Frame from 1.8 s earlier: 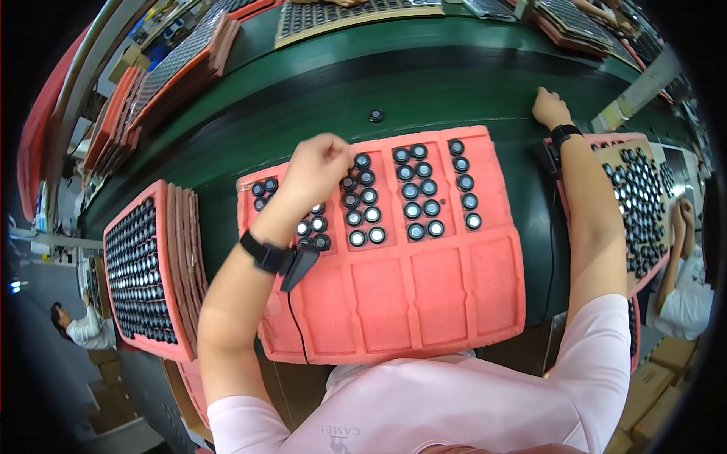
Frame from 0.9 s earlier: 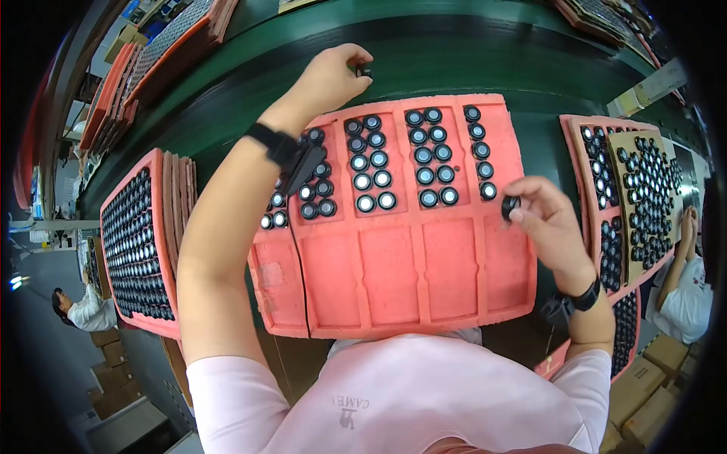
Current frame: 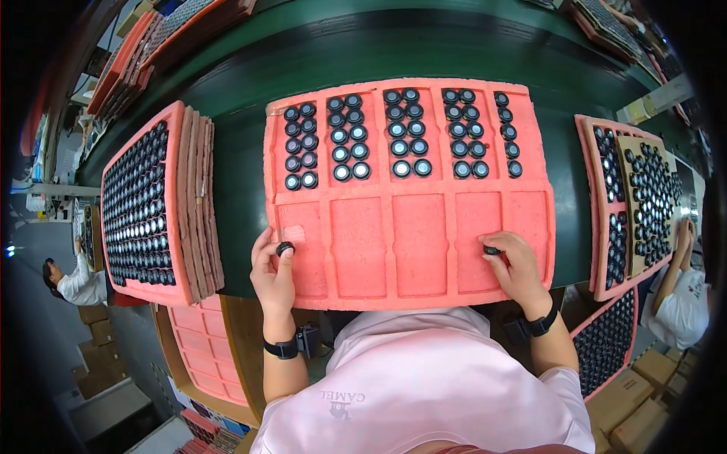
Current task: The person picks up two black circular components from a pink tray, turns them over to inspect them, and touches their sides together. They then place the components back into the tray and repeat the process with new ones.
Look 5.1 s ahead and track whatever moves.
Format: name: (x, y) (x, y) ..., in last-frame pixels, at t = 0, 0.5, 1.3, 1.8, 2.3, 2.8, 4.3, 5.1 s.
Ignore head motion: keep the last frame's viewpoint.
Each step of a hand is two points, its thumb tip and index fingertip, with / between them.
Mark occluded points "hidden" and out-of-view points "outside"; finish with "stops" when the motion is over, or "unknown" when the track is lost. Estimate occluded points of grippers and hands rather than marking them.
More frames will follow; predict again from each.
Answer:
black round component: (287, 220) (300, 245) (404, 184) (405, 184) (407, 184) (407, 181) (412, 188) (412, 190)
black round component: (492, 250) (498, 251) (439, 186) stops
right hand: (488, 257)/(489, 245) (495, 257)/(494, 242) (435, 199)/(430, 176) (437, 203)/(440, 170) (435, 205)/(440, 173) (435, 200)/(442, 174) (435, 200)/(444, 179) (433, 200)/(448, 177)

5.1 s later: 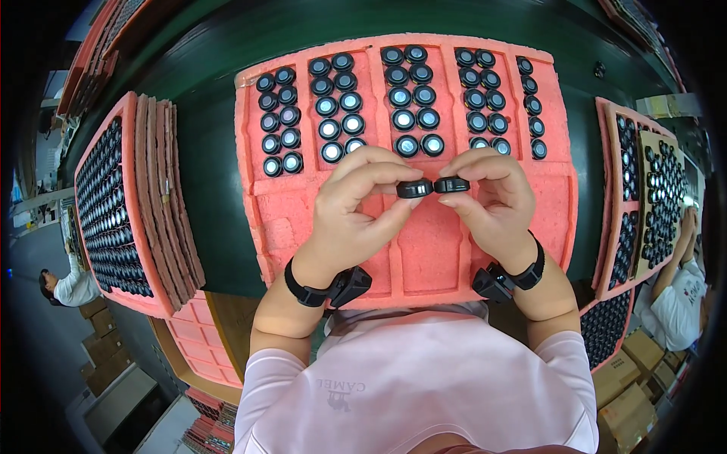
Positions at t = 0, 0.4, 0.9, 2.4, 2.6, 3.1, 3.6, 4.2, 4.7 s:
black round component: (415, 188) (410, 187) (414, 192) (269, 216) (278, 210) (277, 205) stops
black round component: (451, 185) (453, 187) (453, 188) (344, 221) (311, 217) (299, 207) (298, 201) stops
left hand: (408, 195)/(416, 173) (408, 199)/(410, 175) (412, 204)/(414, 180) (261, 223)/(260, 209) (269, 219)/(269, 210) (270, 216)/(273, 208) (271, 218)/(272, 208) (302, 284)/(302, 269) (342, 280)/(348, 263)
right hand: (440, 199)/(463, 175) (439, 199)/(453, 174) (443, 199)/(453, 174) (362, 224)/(355, 213) (326, 221)/(320, 210) (314, 214)/(309, 204) (332, 182)/(329, 166) (530, 39)/(524, 29) (501, 41)/(503, 29)

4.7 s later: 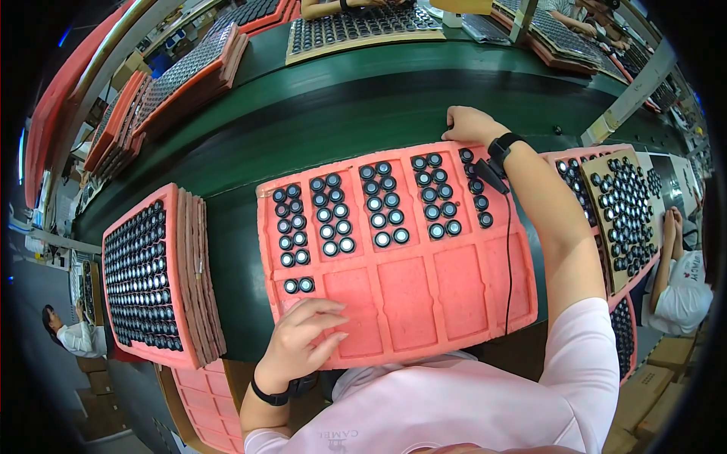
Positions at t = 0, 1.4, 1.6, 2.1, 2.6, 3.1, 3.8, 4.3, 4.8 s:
black round component: hidden (390, 279) (393, 285) (395, 285) (399, 277) (384, 265) stops
black round component: hidden (388, 268) (391, 275) (394, 276) (393, 268) (411, 256) (412, 257) (414, 260) (414, 263)
left hand: (339, 334)/(342, 320) (392, 283)/(385, 256) (395, 284)/(389, 259) (390, 281)/(392, 261) (394, 289)/(389, 252) (384, 278)/(377, 244) (387, 277)/(377, 239) (383, 275)/(380, 250) (383, 274)/(382, 256)
right hand: (452, 136)/(454, 124) (401, 268)/(386, 269) (399, 272)/(385, 279) (398, 287)/(385, 263) (398, 285)/(392, 253) (405, 270)/(401, 237) (406, 272)/(404, 236) (406, 268)/(403, 246) (405, 268)/(404, 252)

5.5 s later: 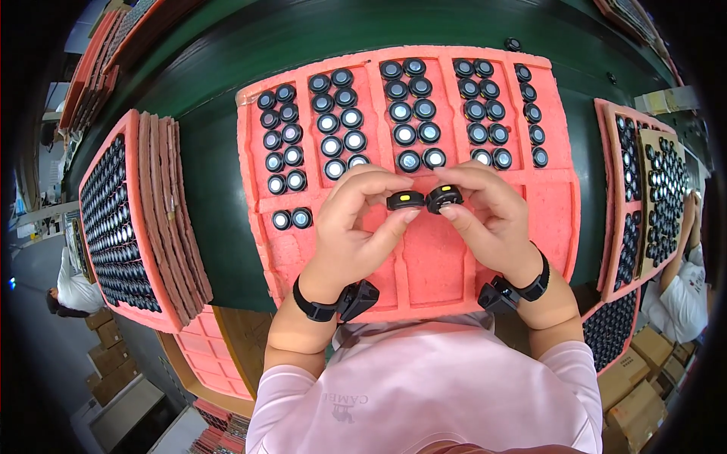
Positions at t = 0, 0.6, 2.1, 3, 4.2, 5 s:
black round component: (406, 201) (407, 203) (351, 207) (339, 210) hidden hidden
black round component: (444, 199) (443, 203) (367, 211) (373, 215) stops
black round component: (512, 44) (512, 44) (512, 44) (512, 44) (405, 202) (402, 201)
black round component: (611, 78) (611, 78) (611, 78) (570, 57) (529, 292) (442, 201)
left hand: (412, 211)/(406, 189) (414, 211)/(407, 192) (339, 225)/(344, 215) (411, 33)/(402, 31) (409, 197)/(403, 162) (409, 222)/(410, 193)
right hand: (441, 212)/(438, 186) (443, 209)/(444, 189) (386, 219)/(378, 206) (563, 56)/(573, 54) (448, 229)/(447, 196) (444, 224)/(443, 192)

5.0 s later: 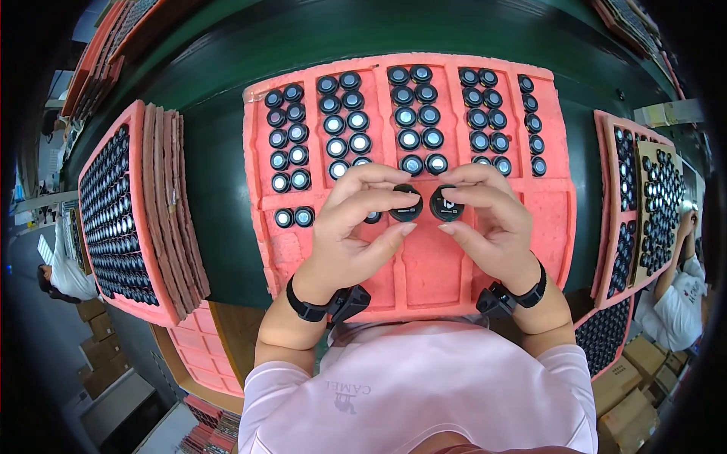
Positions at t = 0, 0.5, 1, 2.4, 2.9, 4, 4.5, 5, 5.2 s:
black round component: (446, 203) (447, 208) (447, 209) (450, 215) (450, 217) (442, 218) (439, 207) stops
black round component: (620, 94) (620, 94) (620, 94) (620, 94) (620, 94) (620, 94) (620, 94) (620, 94) (591, 69)
left hand: (411, 224)/(413, 196) (406, 231)/(405, 182) (410, 231)/(413, 203) (413, 229)/(415, 204) (412, 224)/(410, 207) (405, 222)/(417, 203) (403, 215)/(423, 188) (409, 212)/(418, 196) (405, 205)/(411, 197)
right hand: (444, 226)/(445, 195) (441, 228)/(451, 198) (441, 231)/(449, 204) (442, 227)/(448, 204) (450, 225)/(453, 205) (454, 221)/(453, 208) (448, 215)/(446, 199) (484, 154)/(491, 143) (529, 78)/(537, 73)

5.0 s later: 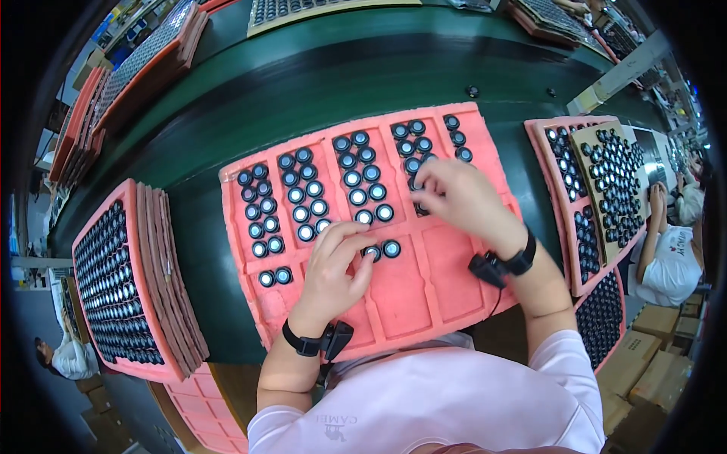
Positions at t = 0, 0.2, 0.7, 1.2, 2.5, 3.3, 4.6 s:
black round component: (473, 92) (464, 87) (447, 77) (404, 241) (377, 263) (380, 260) (384, 262)
left hand: (368, 255)/(371, 241) (362, 250)/(366, 242) (354, 243)/(360, 237) (349, 241)/(351, 234) (388, 275)/(383, 246) (384, 274)/(381, 250) (374, 270)/(383, 250)
right hand: (423, 194)/(427, 182) (456, 114)/(463, 107) (439, 88)/(444, 74) (399, 246)/(392, 216) (400, 261)/(392, 240) (396, 270)/(392, 254) (397, 268)/(393, 252)

